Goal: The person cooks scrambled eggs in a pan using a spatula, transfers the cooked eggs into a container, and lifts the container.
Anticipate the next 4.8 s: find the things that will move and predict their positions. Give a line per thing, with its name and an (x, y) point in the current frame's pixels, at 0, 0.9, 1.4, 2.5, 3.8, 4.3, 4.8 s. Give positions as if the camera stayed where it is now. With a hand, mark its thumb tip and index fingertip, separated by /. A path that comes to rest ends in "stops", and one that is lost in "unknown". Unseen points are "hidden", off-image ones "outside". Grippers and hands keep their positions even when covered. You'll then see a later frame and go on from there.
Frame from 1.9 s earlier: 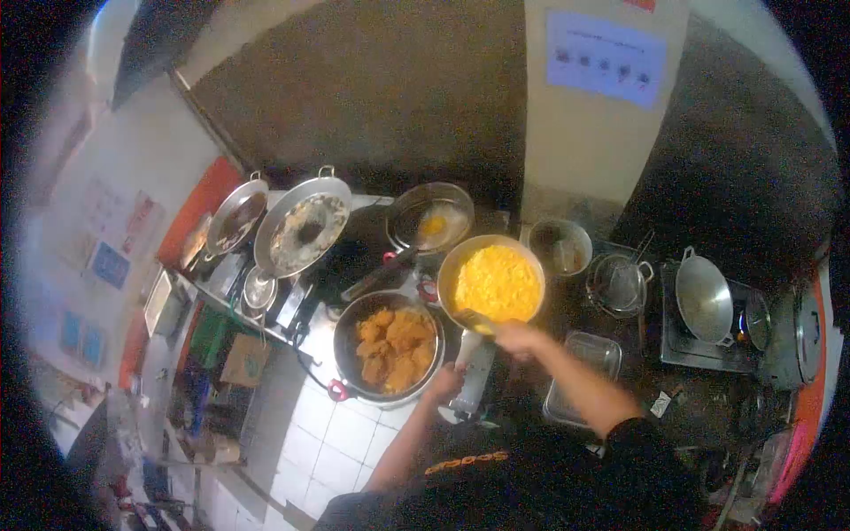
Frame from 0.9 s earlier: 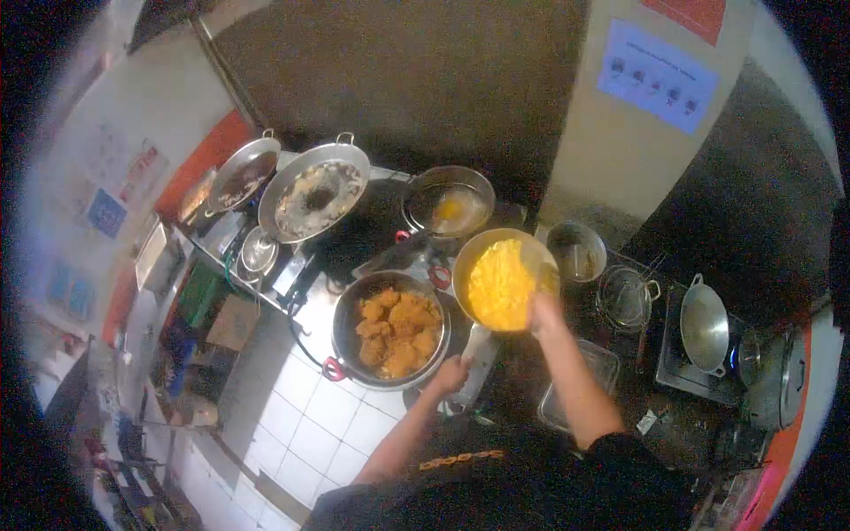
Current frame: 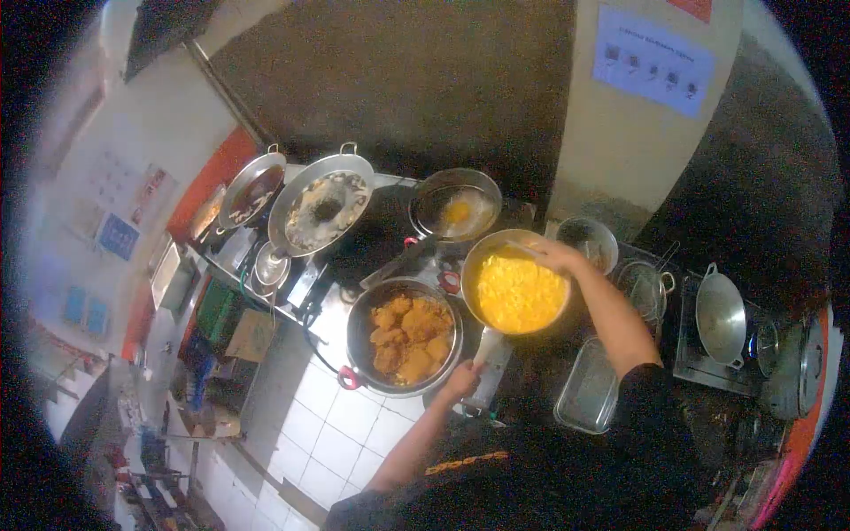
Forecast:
gray spatula: (526, 248) (506, 263) (506, 275) (527, 318) (516, 310) (518, 291) (544, 309)
left hand: (483, 361)/(481, 369) (484, 360)/(479, 366) (484, 360)/(482, 368) (493, 358)/(494, 368) (524, 365)/(525, 375) (520, 369)/(527, 382) (536, 377)/(541, 381)
right hand: (535, 263)/(528, 255) (532, 271)/(518, 260) (533, 274)/(515, 269) (531, 343)/(531, 318) (515, 330)/(516, 321) (519, 307)/(520, 303) (522, 313)/(523, 309)

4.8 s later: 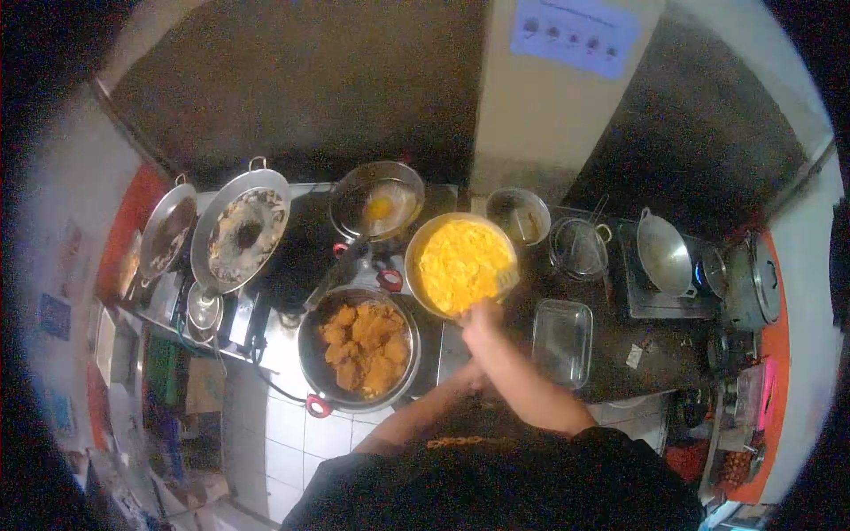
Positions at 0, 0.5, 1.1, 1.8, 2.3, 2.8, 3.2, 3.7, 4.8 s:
gray spatula: (499, 287) (489, 249) (504, 239) (475, 260) (489, 229) (486, 277) (485, 268) (484, 302) (467, 309)
left hand: (507, 354)/(511, 356) (501, 353)/(506, 356) (500, 354)/(508, 361) (492, 354)/(497, 366) (486, 353)/(486, 364) (474, 354)/(478, 361) (473, 352)/(474, 363) (461, 352)/(465, 357) (456, 347)/(464, 362)
right hand: (478, 296)/(478, 292) (483, 263)/(479, 264) (514, 258)/(515, 264) (493, 265)/(484, 262) (501, 239)/(502, 246) (493, 285)/(466, 272) (506, 280)/(493, 271) (497, 326)/(495, 316) (477, 326)/(458, 302)

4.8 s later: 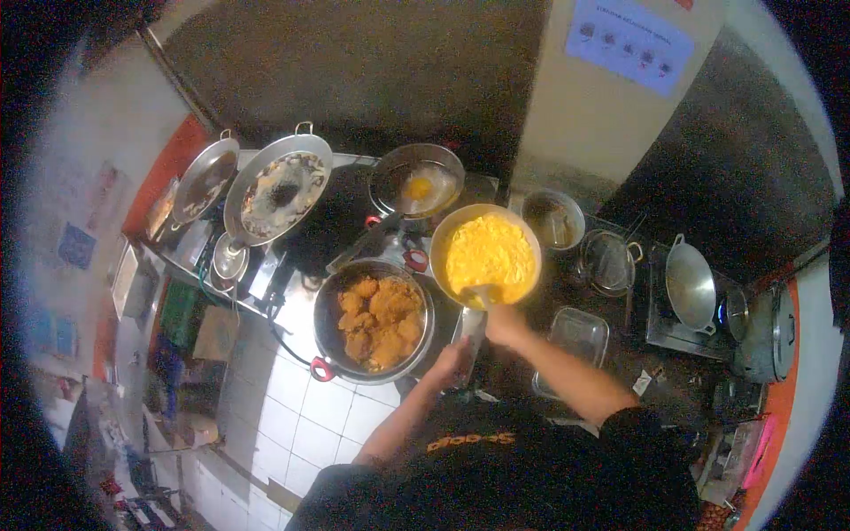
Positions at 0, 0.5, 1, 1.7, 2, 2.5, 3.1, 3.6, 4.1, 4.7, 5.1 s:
gray spatula: (485, 299) (493, 238) (501, 276) (468, 243) (502, 247) (518, 244) (515, 252) (503, 220) (509, 228) (501, 251) (516, 224)
right hand: (492, 318)/(477, 291) (496, 265)/(496, 256) (524, 290)/(523, 293) (458, 259)/(455, 260) (500, 249)/(495, 252) (509, 257)/(507, 255) (535, 259)/(535, 258) (514, 233)/(519, 235) (529, 241)/(533, 239) (528, 261)/(536, 267) (535, 239)/(539, 239)

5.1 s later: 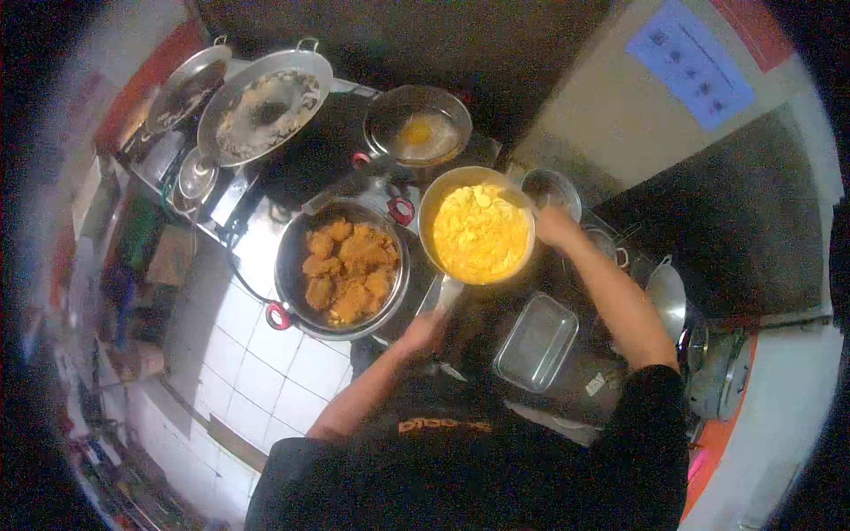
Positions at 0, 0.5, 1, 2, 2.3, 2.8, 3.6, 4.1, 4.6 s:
gray spatula: (523, 202) (511, 263) (493, 247) (500, 256) (525, 235) (470, 260) (494, 283) (501, 239) (511, 253)
left hand: (444, 308)/(450, 324) (441, 306)/(441, 328) (441, 307)/(443, 329) (424, 290)/(419, 310) (427, 289)/(419, 308) (424, 290)/(422, 310) (434, 300)/(425, 318) (444, 304)/(442, 324) (443, 306)/(441, 325)
right hand: (540, 223)/(543, 224) (522, 276)/(523, 281) (511, 270)/(508, 259) (530, 275)/(518, 267) (555, 256)/(541, 249) (482, 289)/(477, 287) (503, 310)/(502, 304) (504, 264)/(502, 259) (535, 279)/(512, 255)

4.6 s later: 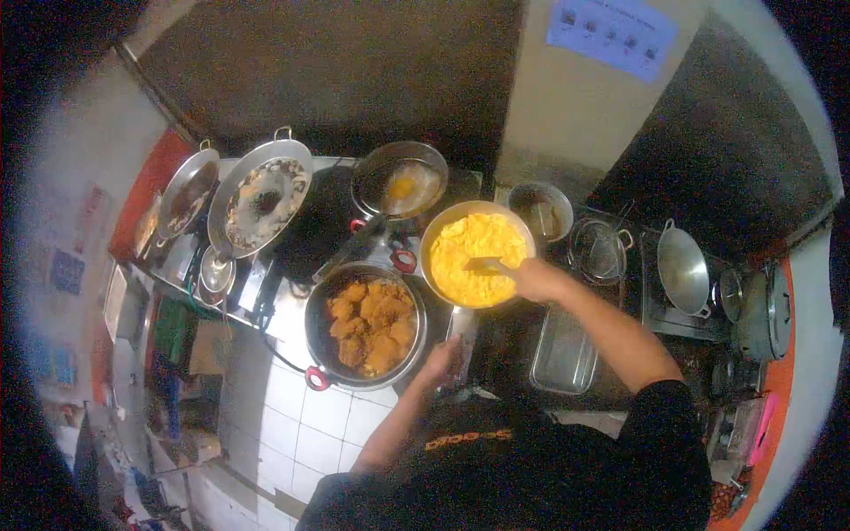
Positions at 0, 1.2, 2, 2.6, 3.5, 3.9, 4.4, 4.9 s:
gray spatula: (501, 268) (499, 263) (449, 249) (515, 253) (477, 243) (506, 213) (502, 244) (514, 250)
left hand: (458, 334)/(461, 351) (465, 335)/(471, 353) (487, 344)/(492, 344) (477, 334)/(476, 351) (463, 333)/(471, 356) stops
right hand: (529, 285)/(503, 270) (519, 275)/(501, 265) (437, 270)/(435, 278) (500, 266)/(495, 269) (503, 251)/(500, 247) (511, 230)/(514, 232) (524, 253)/(527, 252) (518, 260)/(525, 270)

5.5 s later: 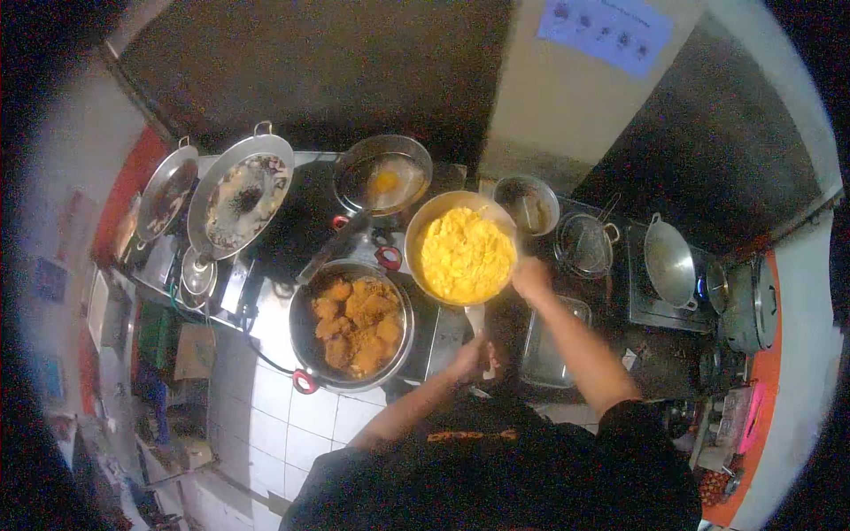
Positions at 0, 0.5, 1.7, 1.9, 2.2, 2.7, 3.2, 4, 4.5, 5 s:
gray spatula: (518, 248) (479, 262) (502, 272) (501, 250) (505, 254) (475, 270) (480, 260) (460, 267) (486, 298) (477, 236)
left hand: (479, 329)/(491, 346) (470, 333)/(480, 351) (433, 324)/(428, 347) (432, 326)/(427, 348) (432, 324)/(427, 347) (433, 327)/(429, 346) (434, 329)/(429, 346) (434, 331)/(432, 340) stops
right hand: (515, 266)/(514, 268) (489, 288)/(486, 293) (521, 289)/(514, 279) (523, 265)/(517, 258) (528, 266)/(525, 262) (486, 289)/(487, 289) (497, 271)/(487, 262) (459, 293)/(459, 295) (505, 319)/(502, 318) (484, 263)/(486, 259)

